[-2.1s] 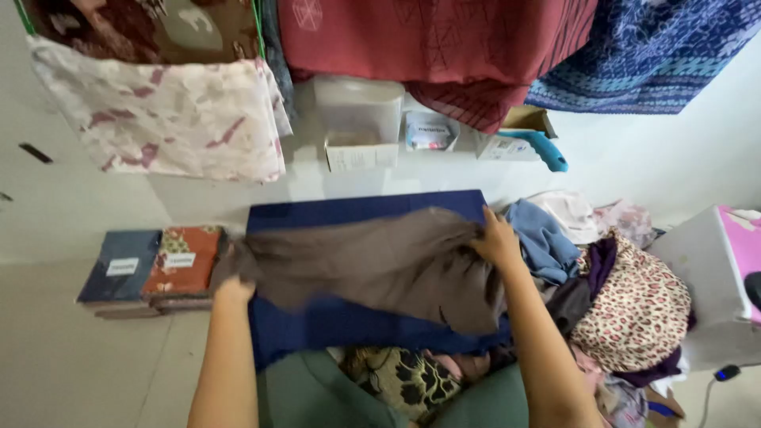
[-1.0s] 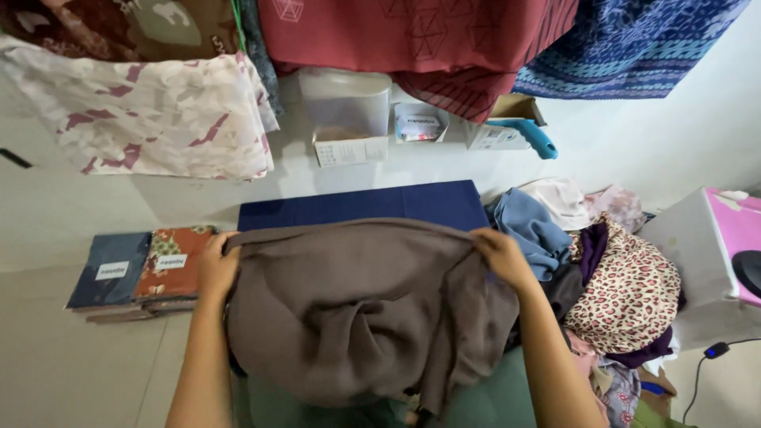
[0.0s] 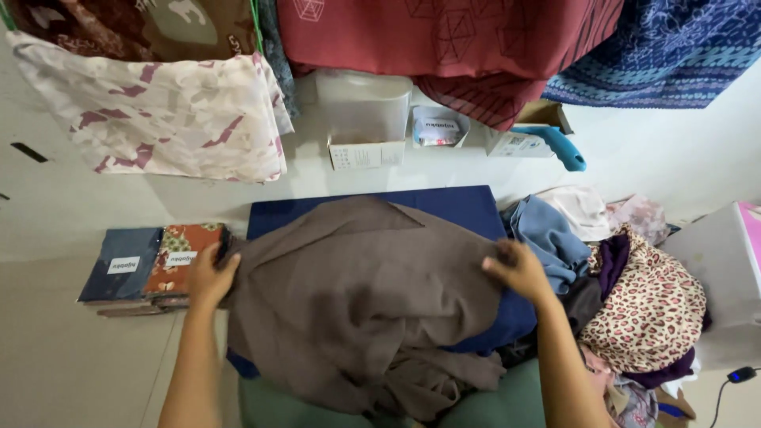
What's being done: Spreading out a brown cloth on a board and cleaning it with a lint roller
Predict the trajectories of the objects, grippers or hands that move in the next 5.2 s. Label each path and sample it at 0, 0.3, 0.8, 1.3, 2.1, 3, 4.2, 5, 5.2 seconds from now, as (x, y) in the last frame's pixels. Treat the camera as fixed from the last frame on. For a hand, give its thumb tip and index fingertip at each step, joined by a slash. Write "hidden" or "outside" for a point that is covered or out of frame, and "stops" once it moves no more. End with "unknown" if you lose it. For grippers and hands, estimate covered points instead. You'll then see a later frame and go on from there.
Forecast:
brown cloth: (363, 297) (368, 296) (354, 282) (354, 304) (369, 299) (400, 287) (334, 298) (330, 301) (336, 300)
left hand: (238, 255)/(218, 245) (237, 295)/(229, 287) (118, 245)/(121, 246) (207, 241)/(217, 240) (287, 185)/(289, 189) (339, 261)/(334, 256) (195, 304)/(197, 288) (176, 305)/(168, 283) (159, 282)/(155, 262)
right hand: (483, 263)/(498, 247) (503, 258)/(508, 253) (555, 171)/(554, 173) (482, 215)/(485, 195) (401, 346)/(391, 301) (510, 215)/(509, 212) (406, 212)/(414, 214) (419, 214)/(420, 215) (459, 208)/(460, 199)

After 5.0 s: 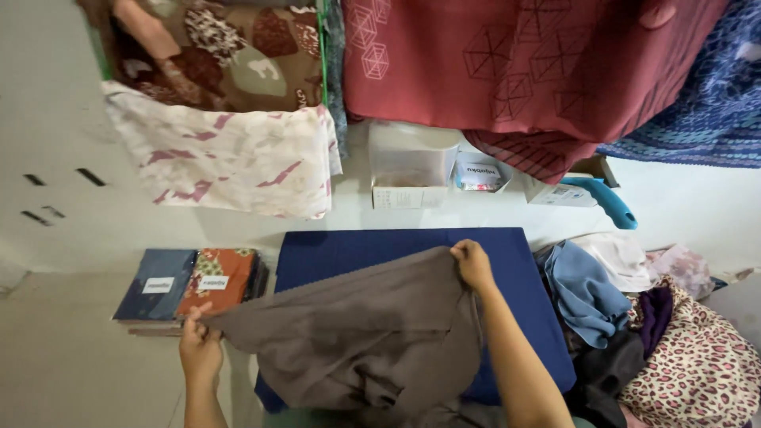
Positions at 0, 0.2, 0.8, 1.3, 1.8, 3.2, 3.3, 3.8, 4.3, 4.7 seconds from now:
brown cloth: (363, 333) (374, 335) (447, 365) (434, 371) (449, 375) (414, 312) (414, 312) (421, 325) (418, 325) (415, 335)
left hand: (215, 328)/(209, 305) (207, 307)/(205, 287) (275, 281)/(275, 256) (330, 304)/(316, 321) (267, 313)/(262, 310) (288, 317)/(283, 331) (299, 348)/(295, 366) (341, 384)/(337, 402) (295, 387)/(305, 376) (283, 383)/(292, 372)
right hand: (453, 249)/(455, 250) (498, 247)/(500, 238) (630, 273)/(635, 273) (565, 300)/(574, 302) (647, 314)/(644, 315) (557, 355)/(553, 361) (525, 378)/(533, 400) (478, 381)/(479, 393) (505, 387)/(507, 393) (520, 360)/(523, 360)

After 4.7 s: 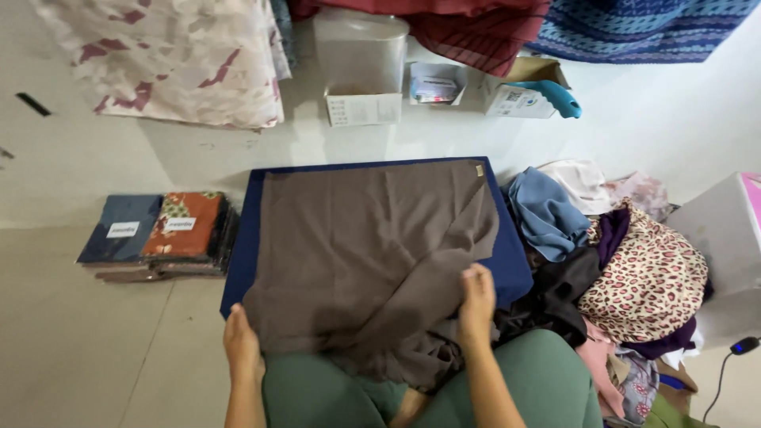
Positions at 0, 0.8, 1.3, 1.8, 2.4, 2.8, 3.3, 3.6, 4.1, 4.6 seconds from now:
left hand: (235, 308)/(247, 303) (243, 317)/(258, 316) (221, 315)/(234, 304) (241, 313)/(253, 326) (243, 317)/(247, 327) (246, 321)/(250, 323) (242, 322)/(249, 328) (243, 323)/(249, 329) (242, 322)/(243, 336) (274, 261)/(273, 252)
right hand: (465, 275)/(468, 274) (424, 301)/(422, 303) (553, 303)/(548, 317) (523, 303)/(536, 304) (525, 294)/(543, 284) (459, 310)/(479, 284) (480, 299)/(508, 306) (501, 319)/(523, 307) (541, 311)/(540, 297) (481, 235)/(487, 214)

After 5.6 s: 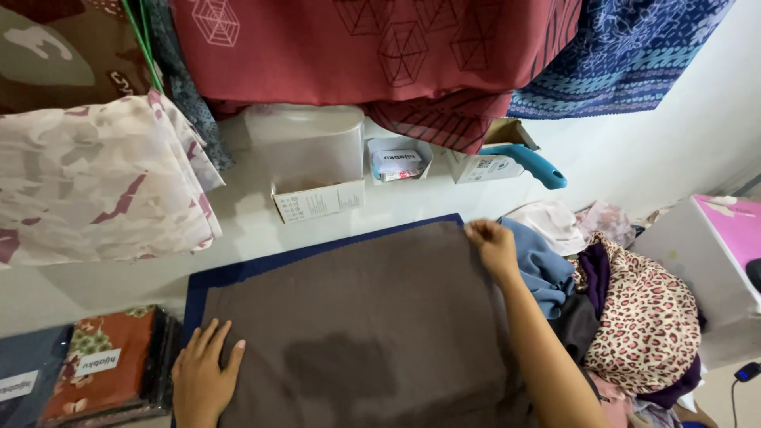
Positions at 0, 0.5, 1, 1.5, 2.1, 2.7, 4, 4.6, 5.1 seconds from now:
brown cloth: (357, 333) (349, 336) (364, 340) (361, 326) (368, 332) (360, 333) (374, 380) stops
left hand: (243, 340)/(229, 322) (238, 338)/(224, 322) (214, 291)/(200, 293) (210, 259)/(202, 261) (223, 261)/(205, 263) (257, 283)/(245, 264) (229, 402)/(223, 379) outside outside
right hand: (468, 230)/(467, 231) (449, 222)/(454, 220) (454, 223)/(463, 222) (472, 210)/(474, 215) (462, 210)/(475, 205) (426, 237)/(430, 220) (543, 393)/(558, 345) (507, 423)/(503, 418) (522, 397)/(516, 381)

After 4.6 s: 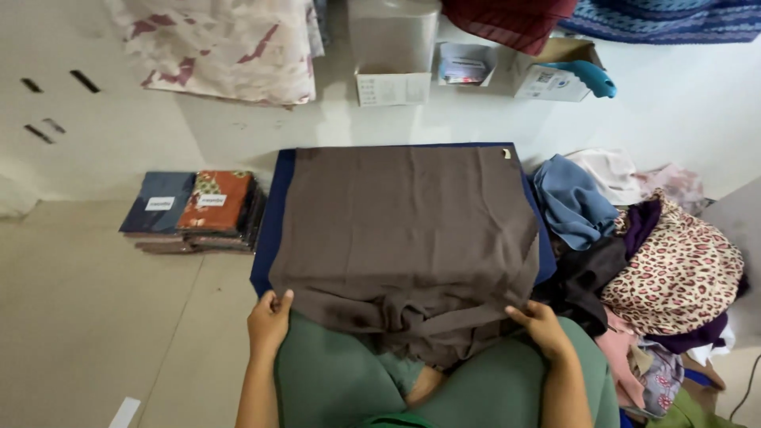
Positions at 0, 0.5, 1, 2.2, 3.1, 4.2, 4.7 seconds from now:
left hand: (289, 293)/(277, 313) (274, 296)/(269, 290) (277, 285)/(278, 291) (265, 281)/(276, 283) (268, 278)/(276, 290) (268, 278)/(274, 281) (269, 279)/(273, 283)
right hand: (507, 308)/(505, 307) (527, 298)/(526, 288) (525, 284)/(523, 281) (535, 286)/(560, 293) (535, 281)/(543, 279) (532, 279)/(530, 289) (530, 278)/(527, 279)

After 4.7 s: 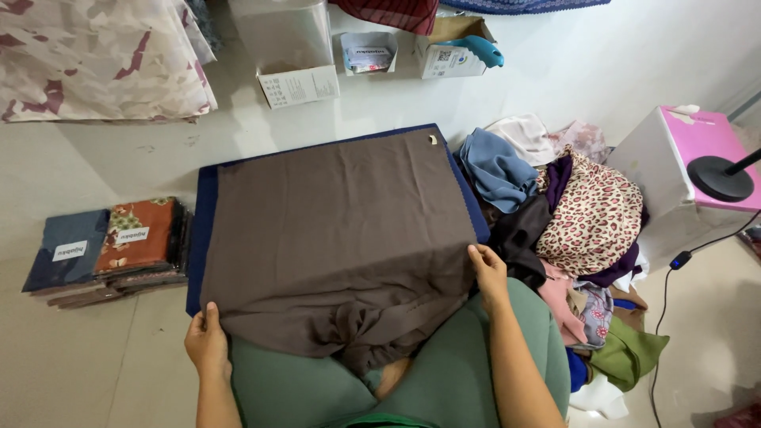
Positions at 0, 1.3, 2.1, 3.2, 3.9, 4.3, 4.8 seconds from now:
brown cloth: (339, 244) (336, 243) (336, 244) (346, 244) (343, 223) stops
left hand: (211, 304)/(217, 307) (198, 320)/(203, 313) (201, 304)/(215, 312) (215, 264)/(205, 262) (241, 186)/(227, 174) stops
right hand: (470, 248)/(468, 249) (471, 248)/(470, 253) (469, 245)/(471, 254) (475, 188)/(477, 187) (438, 144)/(440, 141) (439, 144)/(439, 143) (439, 135)/(442, 132)

